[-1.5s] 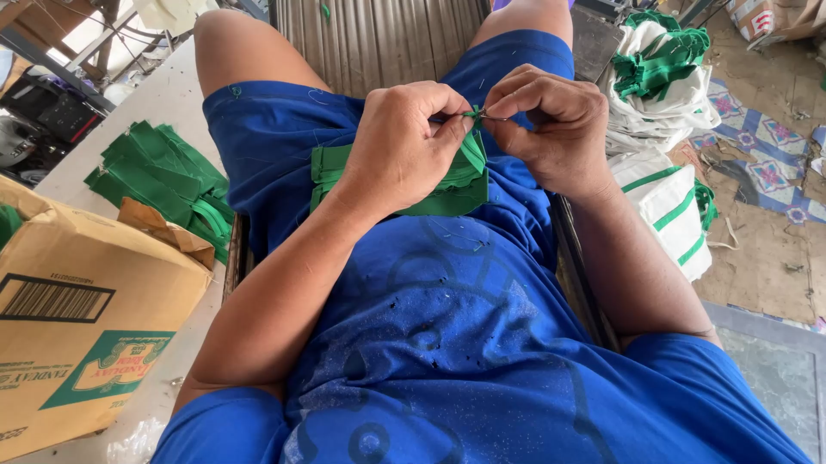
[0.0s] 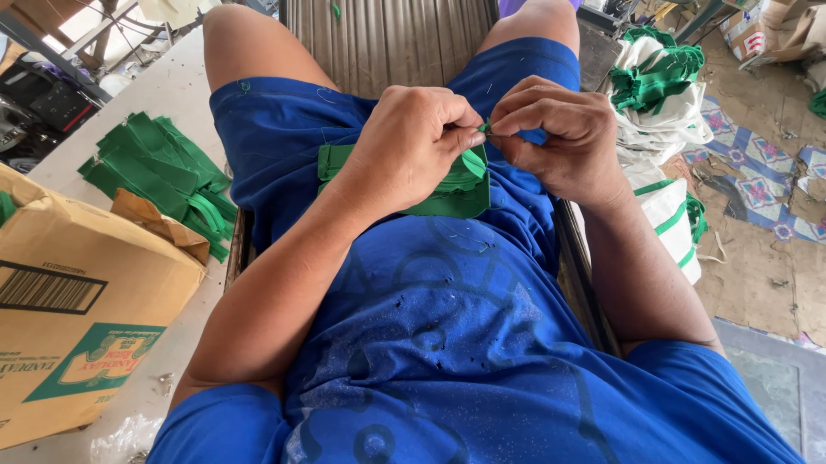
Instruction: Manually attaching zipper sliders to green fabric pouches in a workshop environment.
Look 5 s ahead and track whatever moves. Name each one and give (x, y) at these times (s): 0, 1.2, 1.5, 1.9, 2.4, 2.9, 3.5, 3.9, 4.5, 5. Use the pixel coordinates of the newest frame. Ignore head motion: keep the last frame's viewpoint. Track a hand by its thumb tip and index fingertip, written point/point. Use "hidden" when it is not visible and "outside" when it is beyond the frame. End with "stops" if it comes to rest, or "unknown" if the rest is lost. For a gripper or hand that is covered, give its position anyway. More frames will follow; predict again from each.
green fabric zipper panel: (436, 193) (467, 195) (458, 193) (434, 177) (446, 177) (461, 167) (457, 159) (459, 160) (472, 168) (468, 169)
small metal zipper slider: (487, 130) hidden hidden (480, 79) (494, 76) (492, 69) (478, 74) (483, 79) (499, 86) (476, 97)
left hand: (483, 135)/(473, 146) (488, 122)/(492, 132) (491, 106)/(501, 99) (477, 83)/(483, 71) (487, 91)/(490, 76) (480, 78)/(484, 69) (470, 68)/(475, 71) (470, 73)/(481, 78) (489, 79)/(503, 81) (482, 82)/(497, 86)
right hand: (489, 129)/(496, 138) (498, 133)/(514, 141) (498, 106)/(510, 116) (473, 121)/(479, 112) (497, 97)/(505, 49) (488, 87)/(495, 85) (476, 88)/(491, 93) (480, 88)/(477, 104) (495, 101)/(496, 126) (492, 101)/(490, 120)

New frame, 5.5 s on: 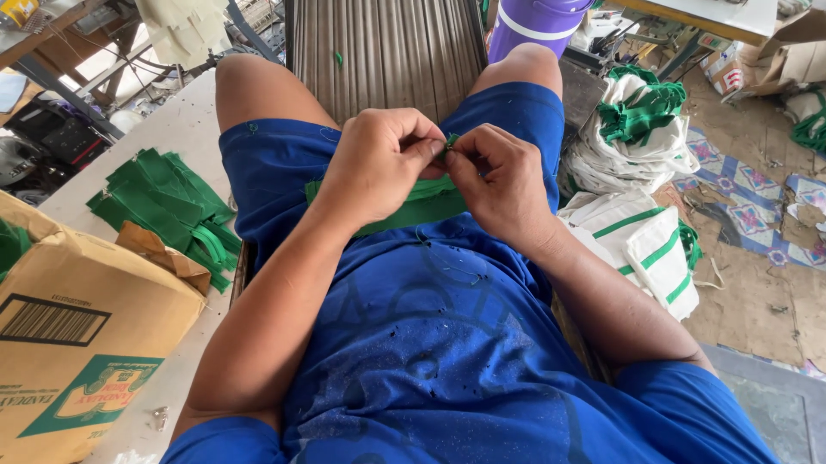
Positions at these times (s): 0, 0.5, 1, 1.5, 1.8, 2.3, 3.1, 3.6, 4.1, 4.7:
green fabric zipper panel: (416, 206) (438, 203) (453, 196) (420, 207) (440, 198) (444, 199) (449, 194) (422, 203) (421, 208) (445, 204)
small metal zipper slider: (447, 147) (446, 149) (445, 152) (444, 154) (436, 160) hidden hidden (448, 148) (447, 158) (468, 164)
left hand: (440, 149)/(448, 149) (434, 149)/(434, 151) (452, 142)/(444, 154) (434, 159)/(435, 168) (429, 163)/(412, 181) (437, 150)/(425, 164) (439, 142)/(430, 158) (436, 147)/(439, 152) (448, 143)/(453, 147) (470, 165)/(467, 152)
right hand: (453, 149)/(453, 160) (455, 149)/(456, 160) (473, 146)/(483, 163) (455, 160)/(454, 168) (449, 159)/(448, 167) (456, 153)/(453, 166) (474, 149)/(469, 120) (453, 157)/(455, 154) (460, 164)/(467, 159) (482, 158)/(480, 165)

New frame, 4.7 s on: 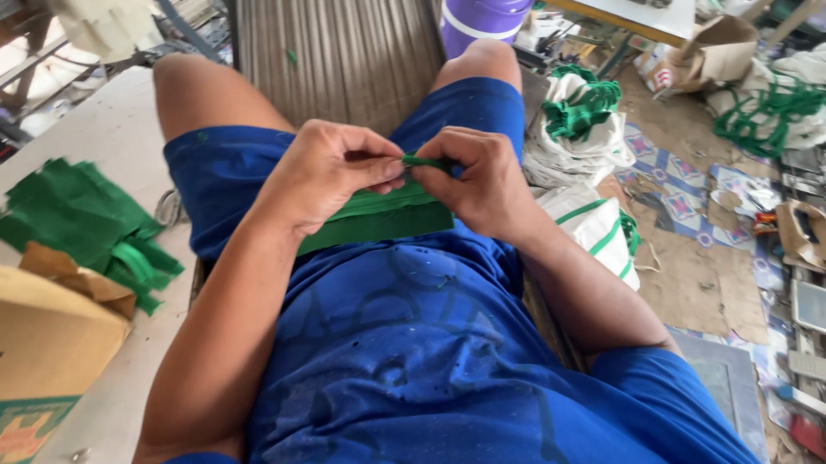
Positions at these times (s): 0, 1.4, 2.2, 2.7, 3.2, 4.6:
green fabric zipper panel: (385, 213) (379, 217) (407, 219) (338, 218) (348, 220) (350, 165)
small metal zipper slider: (405, 170) (399, 177) (432, 175) (367, 169) (388, 174) (360, 176)
left hand: (408, 172)/(405, 158) (395, 173)/(401, 170) (434, 170)/(438, 165) (359, 160)/(369, 153) (385, 165)/(391, 165) (357, 199)/(352, 194)
right hand: (418, 165)/(416, 172) (415, 170)/(415, 177) (442, 166)/(448, 183) (376, 162)/(382, 177) (391, 166)/(399, 176) (368, 187)/(374, 185)

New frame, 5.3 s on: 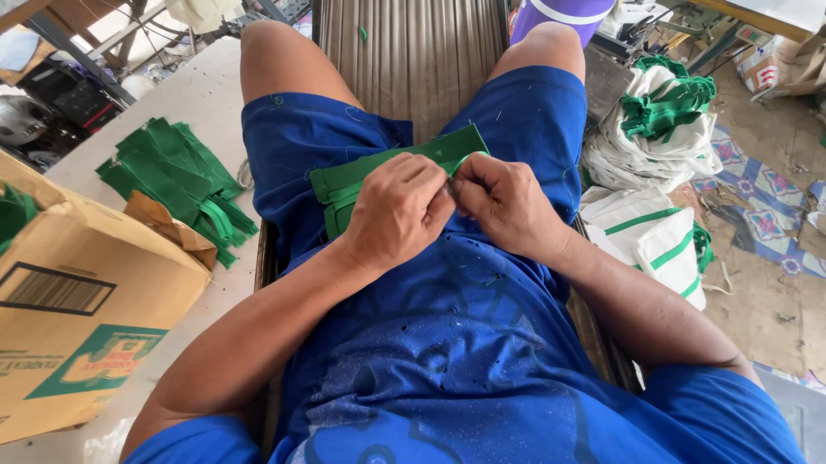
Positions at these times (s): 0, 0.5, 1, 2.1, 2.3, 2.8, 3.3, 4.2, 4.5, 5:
green fabric zipper panel: (394, 164) (417, 165) (391, 165) (442, 157) (445, 153) (417, 170) (398, 167) (421, 156) (413, 159) (391, 159)
small metal zipper slider: hidden hidden hidden hidden hidden (418, 178) (417, 181) (415, 187) (410, 191) (382, 183)
left hand: (439, 179)/(433, 197) (480, 190)/(468, 211) (431, 188)/(439, 199) (430, 190)/(428, 213) (444, 188)/(431, 204) (412, 198)/(403, 184) (381, 177)/(360, 201) (405, 185)/(405, 195) (399, 187)/(401, 196) (367, 182)/(359, 201)
right hand: (461, 183)/(462, 196) (493, 190)/(497, 203) (459, 191)/(463, 207) (440, 188)/(450, 195) (453, 182)/(470, 191) (426, 185)/(433, 193) (394, 179)/(401, 183) (423, 186)/(434, 197) (412, 187)/(428, 198) (383, 183)/(406, 200)

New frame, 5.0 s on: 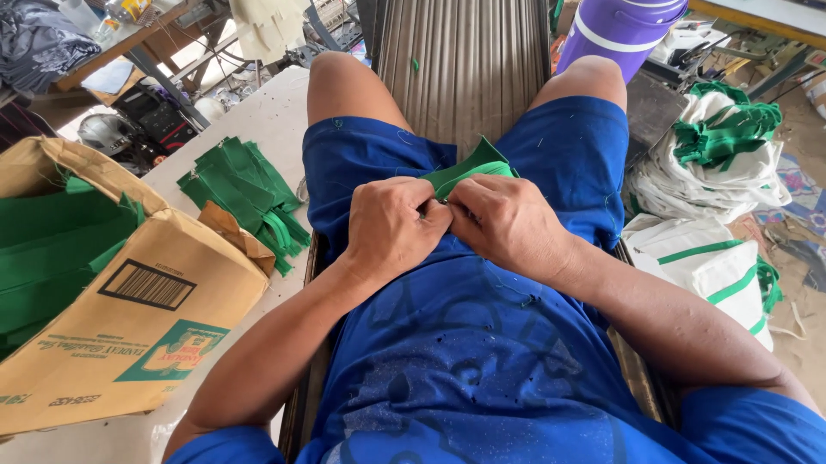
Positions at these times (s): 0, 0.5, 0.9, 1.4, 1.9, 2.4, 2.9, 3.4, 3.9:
green fabric zipper panel: (445, 179) (447, 195) (474, 182) (463, 182) (415, 208) (468, 156) (379, 105) (257, 142) (261, 164)
small metal zipper slider: (445, 201) (464, 188) (475, 199) (469, 214) (461, 232) hidden hidden hidden hidden
left hand: (430, 200)/(422, 217) (430, 195)/(431, 176) (466, 203)/(468, 197) (463, 203)/(447, 221) (454, 269)/(430, 275) (478, 268)/(435, 277) (352, 197)/(354, 219) (293, 197)/(305, 207) (317, 386)/(297, 403)
right hand: (447, 201)/(467, 217) (474, 189)/(479, 196) (479, 200)/(493, 210) (493, 185)/(512, 195) (477, 236)/(476, 240) (502, 80)/(514, 86) (408, 11)/(414, 9) (237, 62)/(231, 57) unknown

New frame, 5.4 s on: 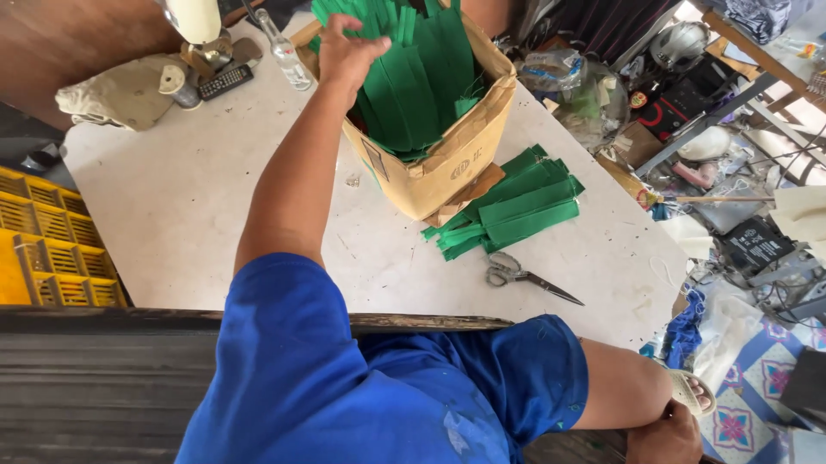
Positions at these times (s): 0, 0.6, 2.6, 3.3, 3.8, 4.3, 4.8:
green fabric zipper panel: (394, 90) (356, 89) hidden outside outside outside outside
left hand: (384, 43)/(358, 29) (278, 50)/(250, 14) unknown
right hand: (648, 410)/(664, 400) (649, 424)/(662, 411) outside outside outside outside outside

